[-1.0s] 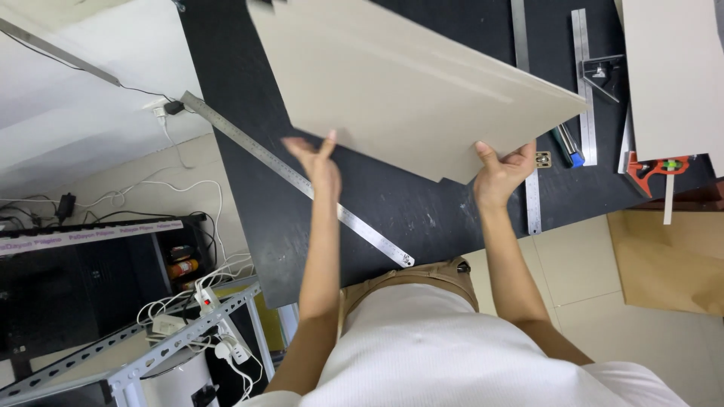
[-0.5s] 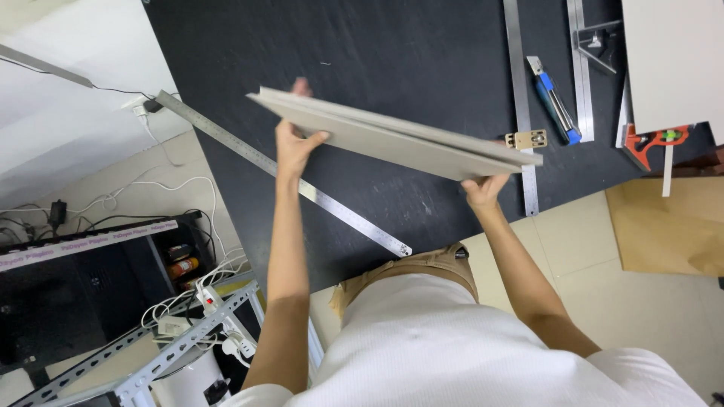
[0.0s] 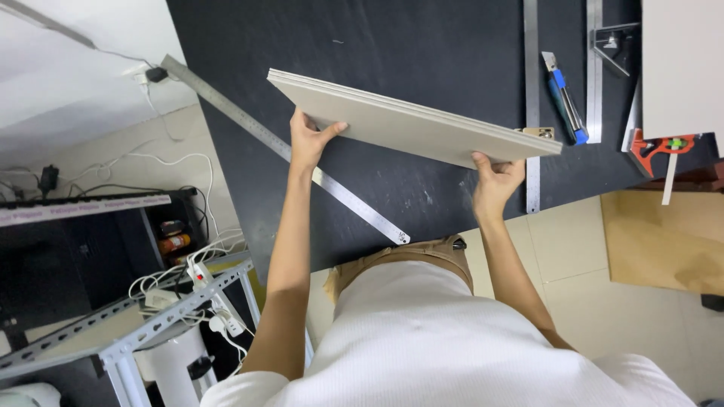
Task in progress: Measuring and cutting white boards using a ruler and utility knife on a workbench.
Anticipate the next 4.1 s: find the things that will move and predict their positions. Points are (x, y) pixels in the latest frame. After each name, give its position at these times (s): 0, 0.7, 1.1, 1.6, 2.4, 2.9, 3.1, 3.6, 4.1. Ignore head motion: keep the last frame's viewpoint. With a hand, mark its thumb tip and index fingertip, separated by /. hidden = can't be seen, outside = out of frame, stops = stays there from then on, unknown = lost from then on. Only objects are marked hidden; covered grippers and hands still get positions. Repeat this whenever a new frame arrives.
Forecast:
stack of white boards: (413, 124) (400, 165) (399, 170) (385, 167) (392, 167) (384, 169) (384, 169) (376, 157) (400, 141)
left hand: (347, 131)/(320, 94) (351, 142)/(329, 95) (382, 157)/(310, 128) (380, 155)/(309, 119) (375, 163)/(309, 122) (376, 165)/(308, 122) (372, 167)/(307, 124) (379, 150)/(312, 118) (380, 155)/(330, 140)
right hand: (468, 151)/(496, 143) (458, 212)/(469, 206) (461, 233)/(461, 202) (413, 181)/(393, 152) (421, 179)/(413, 172) (415, 196)/(411, 176) (417, 189)/(412, 172) (417, 211)/(400, 148) (484, 189)/(481, 167)

